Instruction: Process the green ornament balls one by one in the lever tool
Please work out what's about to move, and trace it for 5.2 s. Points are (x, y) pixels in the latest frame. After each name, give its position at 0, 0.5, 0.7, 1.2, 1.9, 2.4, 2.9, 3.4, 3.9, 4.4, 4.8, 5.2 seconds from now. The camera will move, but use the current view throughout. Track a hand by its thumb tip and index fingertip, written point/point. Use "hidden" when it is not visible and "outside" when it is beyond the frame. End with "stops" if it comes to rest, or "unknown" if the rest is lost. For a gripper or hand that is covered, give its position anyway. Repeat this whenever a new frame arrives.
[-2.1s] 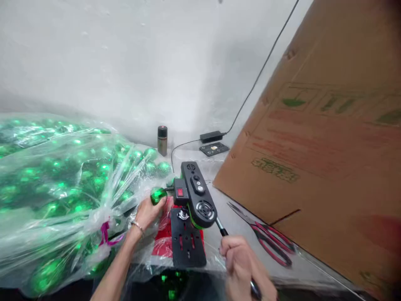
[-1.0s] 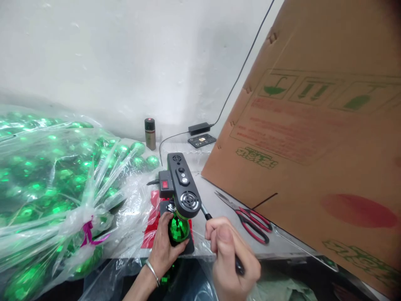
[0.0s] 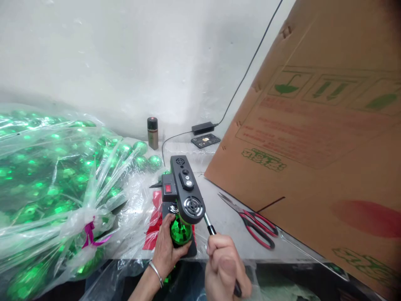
green faceted ornament ball: hidden hidden hidden (158, 179) (158, 179) (158, 179) (153, 194) (158, 233) (179, 233) (181, 230) stops
black-gripped metal press lever: (223, 256) (222, 256) (222, 255) (220, 255) (228, 248) (226, 250) (225, 251) (228, 248) (229, 250) (227, 252) (223, 255) (222, 255)
left hand: (184, 239)/(172, 217) (184, 238)/(172, 217) (184, 238)/(173, 217) (185, 238)/(175, 217) (182, 239)/(171, 219) (158, 200)/(158, 192) (162, 197)/(152, 188) (158, 229)/(159, 220) (179, 240)/(171, 217) (186, 238)/(175, 213) stops
right hand: (221, 253)/(209, 271) (226, 253)/(208, 270) (227, 253)/(209, 271) (228, 253)/(209, 274) (229, 238)/(217, 267) unknown

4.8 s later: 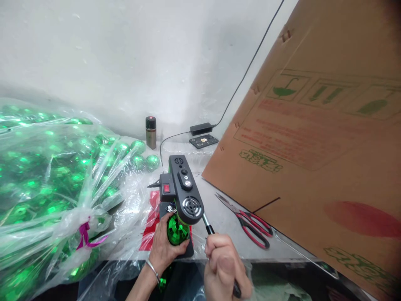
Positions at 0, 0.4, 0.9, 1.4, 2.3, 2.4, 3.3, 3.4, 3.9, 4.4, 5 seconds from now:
green faceted ornament ball: (178, 230) (178, 230) (177, 229) (177, 229) (174, 258) hidden hidden hidden hidden hidden hidden
green faceted ornament ball: hidden hidden hidden hidden hidden hidden hidden (158, 220) (172, 227) (178, 231) (178, 230)
black-gripped metal press lever: (221, 255) (220, 255) (219, 257) (219, 257) (223, 246) (224, 246) (227, 248) (228, 248) (228, 252) (228, 251) (222, 256)
left hand: (183, 238)/(172, 214) (183, 238)/(172, 214) (184, 239)/(173, 213) (184, 239)/(173, 214) (177, 263)/(169, 235) (153, 249)/(146, 226) unknown
right hand: (222, 250)/(207, 273) (227, 253)/(207, 272) (225, 253)/(209, 274) (225, 251)/(206, 272) (223, 231)/(216, 265) unknown

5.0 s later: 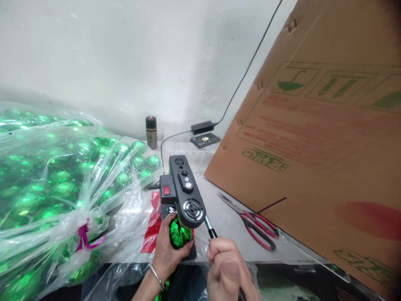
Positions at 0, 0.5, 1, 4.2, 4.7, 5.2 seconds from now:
green faceted ornament ball: hidden hidden hidden (152, 191) (145, 228) (174, 232)
left hand: (186, 240)/(174, 215) (185, 239)/(174, 216) (185, 239)/(173, 216) (159, 188)/(153, 184) (142, 224)/(135, 210) (177, 243)/(168, 217)

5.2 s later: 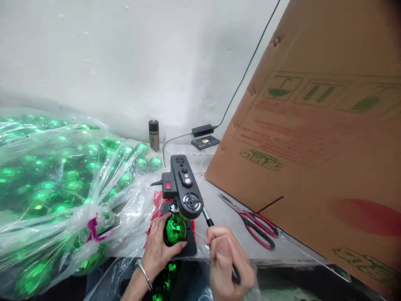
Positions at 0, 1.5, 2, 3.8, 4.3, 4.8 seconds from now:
green faceted ornament ball: hidden hidden hidden hidden (143, 184) (153, 201)
left hand: (179, 240)/(170, 215) (188, 239)/(177, 215) (188, 238)/(177, 214) (132, 197)/(131, 190) (145, 189)/(143, 177) (156, 195)/(150, 190)

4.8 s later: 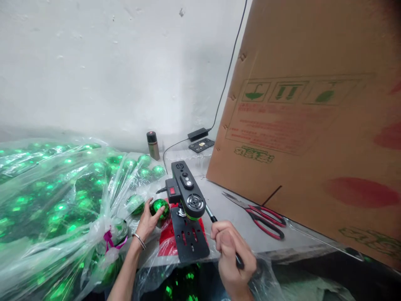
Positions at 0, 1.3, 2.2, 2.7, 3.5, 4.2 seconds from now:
green faceted ornament ball: (160, 210) (189, 232) stops
left hand: (162, 204)/(157, 199) (197, 238)/(181, 217) stops
right hand: (223, 229)/(218, 255) (223, 222)/(212, 244) (222, 236)/(214, 256) (225, 239)/(216, 258) (230, 239)/(214, 256) (224, 237)/(216, 258)

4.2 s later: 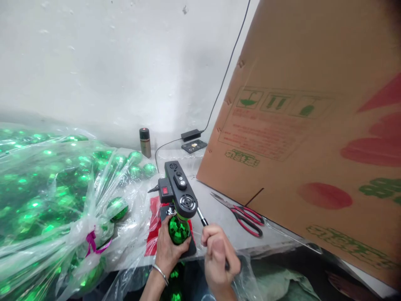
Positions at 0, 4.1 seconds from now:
black-gripped metal press lever: (214, 239) (216, 226)
clear plastic bag of green ornaments: (64, 207) (18, 189)
right hand: (215, 235)/(205, 255) (63, 231)/(62, 197)

